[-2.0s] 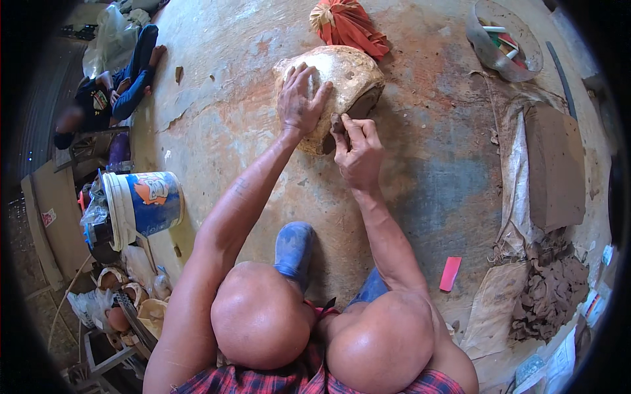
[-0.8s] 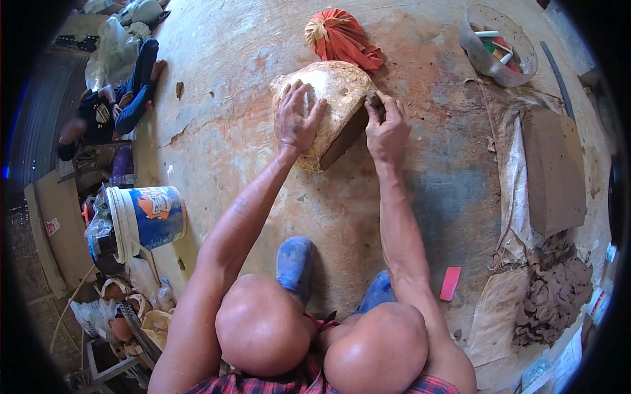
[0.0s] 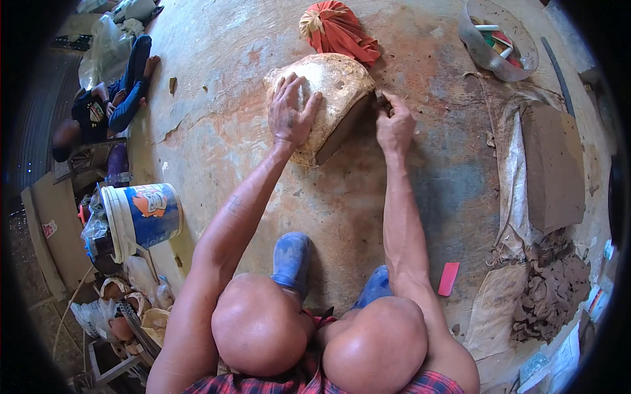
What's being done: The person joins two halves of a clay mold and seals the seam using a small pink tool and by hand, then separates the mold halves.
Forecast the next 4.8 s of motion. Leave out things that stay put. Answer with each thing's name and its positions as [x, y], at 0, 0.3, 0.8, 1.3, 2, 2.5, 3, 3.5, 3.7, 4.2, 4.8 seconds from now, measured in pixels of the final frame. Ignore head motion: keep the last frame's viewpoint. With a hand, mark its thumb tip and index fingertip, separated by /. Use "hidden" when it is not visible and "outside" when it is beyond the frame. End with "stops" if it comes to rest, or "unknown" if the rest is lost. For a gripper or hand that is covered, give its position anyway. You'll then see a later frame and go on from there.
pink plastic scraper: [448, 279] [448, 279] [448, 279] [448, 279] [454, 261] [390, 106] [370, 110] [357, 133] [342, 154] [356, 159] [378, 105]
lump of clay trimmings: [382, 104] [379, 125] [430, 155] hidden hidden hidden hidden hidden hidden hidden hidden
wad of clay scrapings: hidden hidden hidden hidden hidden hidden hidden hidden hidden [339, 167] [289, 157]
right hand: [377, 101]/[382, 94] [370, 124]/[378, 121] [423, 154]/[430, 144] [551, 301]/[561, 304] [459, 257]/[468, 243] [389, 114]/[394, 103] [378, 120]/[374, 104] [358, 149]/[356, 134] [339, 169]/[336, 156] [348, 178]/[345, 164] [378, 111]/[382, 106]

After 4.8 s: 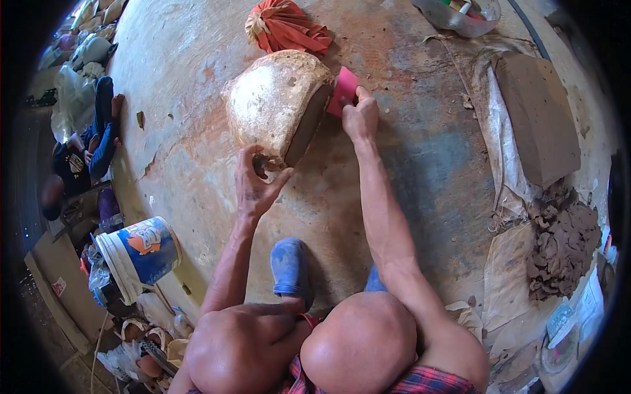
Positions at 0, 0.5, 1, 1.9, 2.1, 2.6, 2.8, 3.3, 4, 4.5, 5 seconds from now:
pink plastic scraper: [342, 92] [335, 92] [303, 135] [286, 180] [305, 159] [327, 108] [315, 132] [285, 185] [287, 179] [340, 93] [306, 160]
wad of clay scrapings: [262, 165] [271, 168] [272, 168] [273, 191] [258, 184] [276, 174] [276, 172] [266, 178] [274, 184] [271, 178] [269, 179]
left hand: [283, 170]/[261, 146] [291, 172]/[273, 132] [292, 170]/[271, 130] [293, 198]/[278, 163] [278, 182]/[274, 172] [294, 172]/[275, 163] [294, 170]/[275, 159] [289, 188]/[278, 172] [289, 180]/[282, 173] [289, 175]/[280, 168] [285, 178]/[276, 170]
right hand: [344, 98]/[347, 92] [335, 99]/[331, 85] [319, 141]/[307, 128] [295, 194]/[287, 182] [308, 165]/[309, 158] [338, 124]/[331, 107] [326, 146]/[319, 129] [299, 188]/[288, 177] [300, 187]/[292, 176] [346, 112]/[341, 94] [316, 166]/[309, 157]

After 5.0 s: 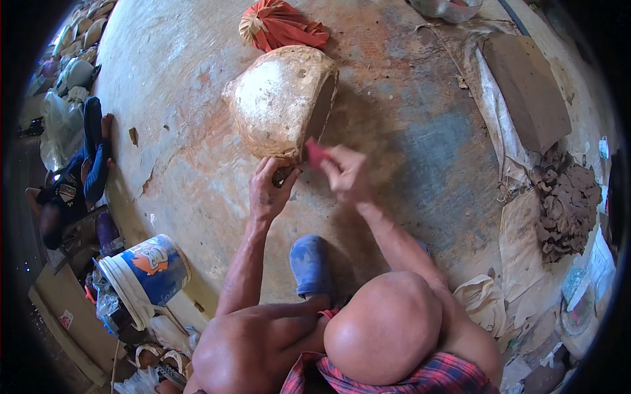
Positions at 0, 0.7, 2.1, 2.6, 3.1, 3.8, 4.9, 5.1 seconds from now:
two-part plaster mold: [283, 102] [282, 102] [288, 98] [305, 98] [334, 133] [312, 134] [313, 128] [327, 126]
pink plastic scraper: [314, 154] [295, 180] [396, 146] [396, 146] [454, 170] stops
left hand: [297, 173]/[287, 165] [300, 175]/[290, 169] [238, 78]/[256, 79] [267, 60]/[251, 69] [356, 151]/[312, 108] [277, 190]/[292, 97] [292, 135]/[303, 131] [337, 136]/[315, 112]
right hand: [329, 157]/[321, 148] [316, 182]/[309, 173] [544, 246]/[560, 244] [415, 173]/[425, 142] [450, 167]/[456, 155] [432, 89]/[429, 47] [361, 86]/[353, 105] [371, 74]/[349, 101]

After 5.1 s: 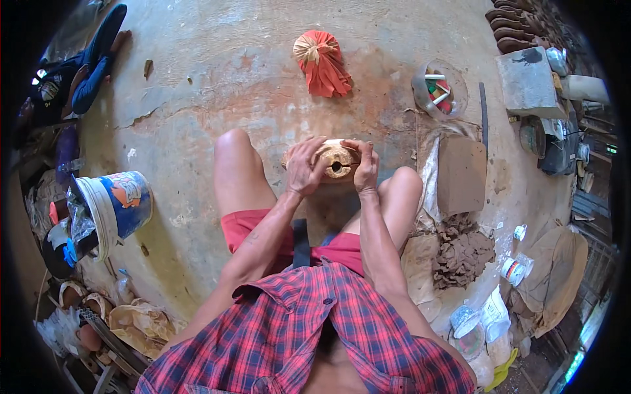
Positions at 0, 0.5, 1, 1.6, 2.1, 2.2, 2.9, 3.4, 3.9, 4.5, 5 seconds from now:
small piece of clay: hidden hidden hidden hidden hidden hidden hidden [484, 264] [370, 224] [326, 227] hidden
left hand: [330, 165]/[322, 144] [330, 181]/[325, 147] [331, 179]/[322, 145] [317, 156]/[315, 135] [307, 147]/[308, 133] [303, 146]/[305, 132] [310, 152]/[312, 139] [313, 153]/[314, 139] [368, 240]/[376, 215] [329, 217]/[334, 227] [309, 162]/[315, 168]
right hand: [365, 142]/[344, 146] [352, 154]/[334, 153] [352, 143]/[335, 144] [450, 266]/[452, 268] [461, 270]/[465, 277] [459, 268]/[462, 274] [464, 269]/[461, 269] [479, 265]/[478, 264] [373, 233]/[375, 223] [330, 227]/[331, 216] [344, 195]/[346, 172]

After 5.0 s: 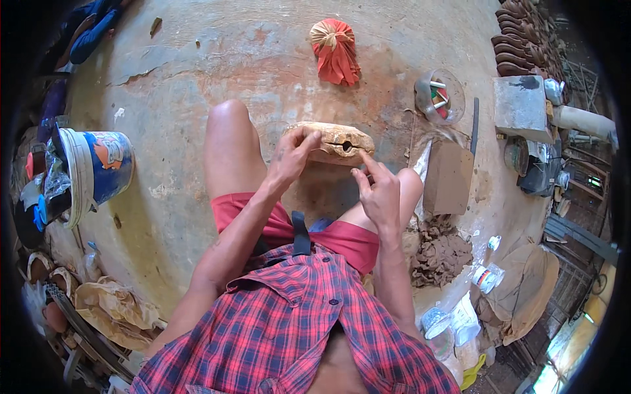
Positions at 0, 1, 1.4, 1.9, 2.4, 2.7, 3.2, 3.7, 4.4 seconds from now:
small piece of clay: hidden hidden hidden hidden hidden hidden [334, 167] [337, 184] hidden
left hand: [321, 137]/[325, 145] [332, 138]/[333, 130] [332, 137]/[331, 127] [333, 138]/[332, 127] [332, 138]/[332, 127] [331, 140]/[331, 129] [334, 160]/[335, 168] [334, 175]/[334, 184] [325, 117]/[316, 122]
right hand: [352, 175]/[358, 153] [358, 162]/[355, 150] [362, 156]/[362, 149] [364, 157]/[362, 149] [351, 160]/[355, 156] [345, 160]/[350, 156] [340, 179]/[347, 163] [339, 186]/[343, 179] [327, 156]/[341, 147]

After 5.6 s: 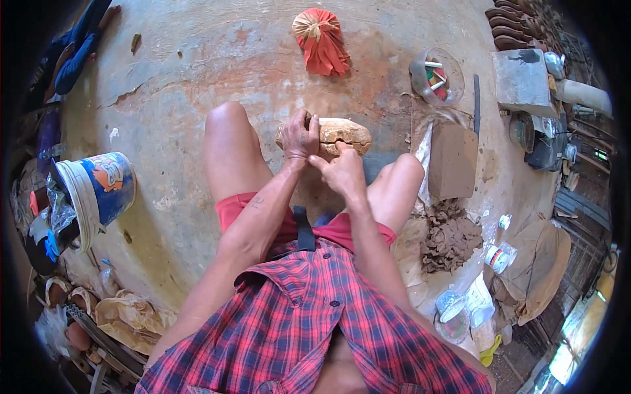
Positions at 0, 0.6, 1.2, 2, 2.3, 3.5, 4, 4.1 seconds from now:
right hand: [314, 153]/[328, 153] [327, 155]/[337, 161] [331, 160]/[346, 153] [359, 154]/[360, 148] [357, 152]/[358, 150] [352, 157]/[354, 151] [332, 160]/[342, 161] [325, 157]/[335, 163]

